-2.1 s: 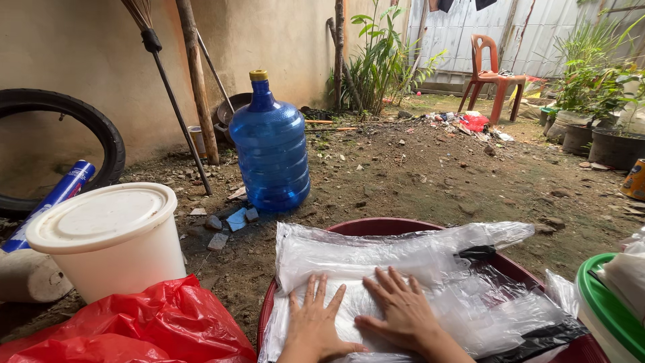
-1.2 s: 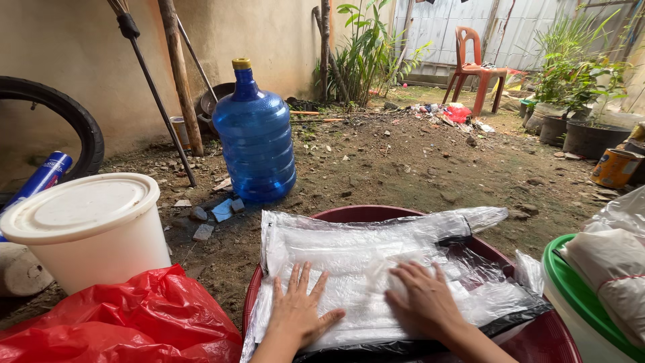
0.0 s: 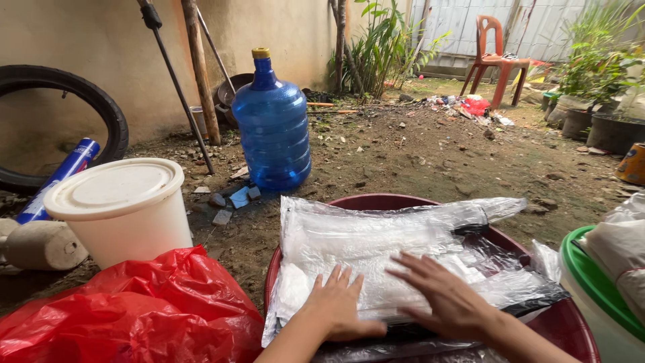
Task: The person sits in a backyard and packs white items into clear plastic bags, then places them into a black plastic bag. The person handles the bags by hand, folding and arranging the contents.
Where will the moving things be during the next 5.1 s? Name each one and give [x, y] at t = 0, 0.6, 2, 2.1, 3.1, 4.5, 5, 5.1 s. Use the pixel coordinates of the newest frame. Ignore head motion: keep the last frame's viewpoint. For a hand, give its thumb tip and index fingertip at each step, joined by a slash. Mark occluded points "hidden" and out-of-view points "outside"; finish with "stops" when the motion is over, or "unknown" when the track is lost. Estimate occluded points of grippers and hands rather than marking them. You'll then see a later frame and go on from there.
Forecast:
translucent plastic bag with red logo: hidden hidden outside outside [352, 174] [378, 225] [373, 235] [372, 234]
left hand: [381, 333]/[357, 273] [354, 333]/[361, 291] outside outside [321, 181]/[325, 189] [304, 217]/[295, 204] [278, 238]/[277, 225] [273, 240]/[279, 227]
right hand: [401, 309]/[393, 267] [441, 331]/[401, 290] outside outside [393, 110]/[386, 137] [455, 237]/[452, 252] [463, 247]/[464, 269] [464, 244]/[463, 266]

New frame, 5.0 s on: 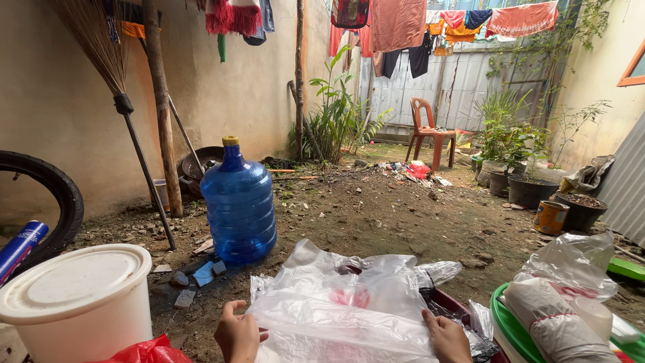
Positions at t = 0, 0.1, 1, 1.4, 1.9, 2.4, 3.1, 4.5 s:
translucent plastic bag with red logo: [341, 308] [340, 307] [337, 299] [340, 291] [333, 317] [332, 320] [332, 322] [350, 316]
left hand: [247, 322]/[245, 307] [242, 324]/[247, 308] [245, 306]/[244, 308] [236, 323]/[242, 304] [240, 343]/[253, 338] [244, 342]/[239, 348] [229, 338]/[230, 352] [263, 351]/[243, 322]
right hand: [425, 310]/[428, 333] [425, 308]/[427, 330] [413, 299]/[413, 297] [447, 313]/[447, 301] [422, 352]/[428, 340] [420, 315]/[426, 340] [431, 319]/[438, 333] [440, 327]/[445, 349]

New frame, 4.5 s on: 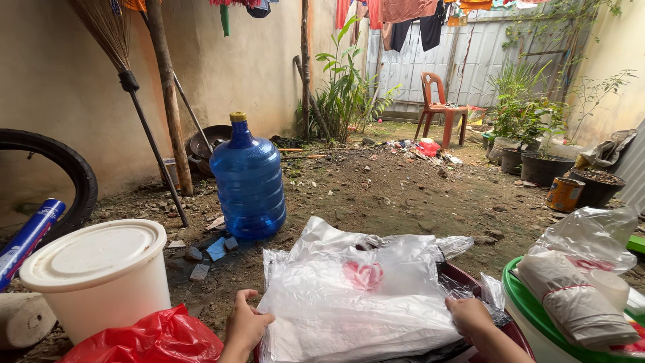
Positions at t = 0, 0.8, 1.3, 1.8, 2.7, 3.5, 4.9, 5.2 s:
translucent plastic bag with red logo: [358, 287] [352, 284] [353, 287] [357, 281] [365, 265] [354, 272] [356, 307] [361, 315]
left hand: [274, 319]/[254, 292] [257, 298]/[259, 285] [267, 301]/[274, 280] [240, 269]/[231, 270] [323, 275]/[325, 277] [291, 296]/[296, 295] [287, 321]/[291, 313] [289, 309]/[294, 314]
right hand: [446, 299]/[451, 320] [440, 292]/[439, 306] [444, 288]/[445, 299] [451, 285]/[444, 295] [439, 279]/[436, 282] [449, 275]/[446, 281] [443, 297]/[443, 289] [441, 326]/[435, 279]

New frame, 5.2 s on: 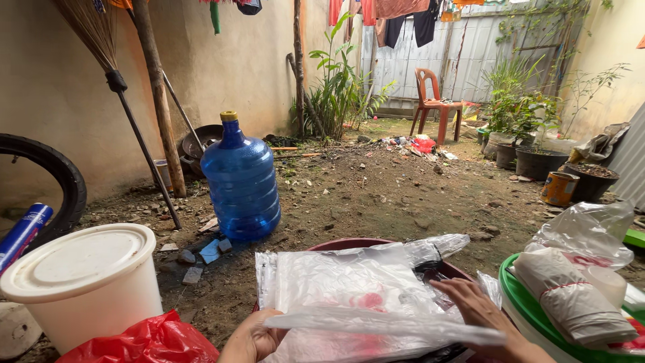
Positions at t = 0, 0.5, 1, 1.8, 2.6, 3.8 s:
translucent plastic bag with red logo: [358, 318] [352, 284] [350, 278] [352, 290] [349, 316] [357, 323]
left hand: [284, 313]/[290, 318] [263, 311]/[277, 266] [270, 293]/[277, 308] [277, 292]/[277, 295] [268, 312]/[268, 318] [328, 327]/[301, 294]
right hand: [439, 327]/[432, 280] [427, 278]/[423, 277] [427, 280]/[423, 293] [426, 278]/[426, 287] [426, 300]/[430, 300] [383, 303]/[395, 283]

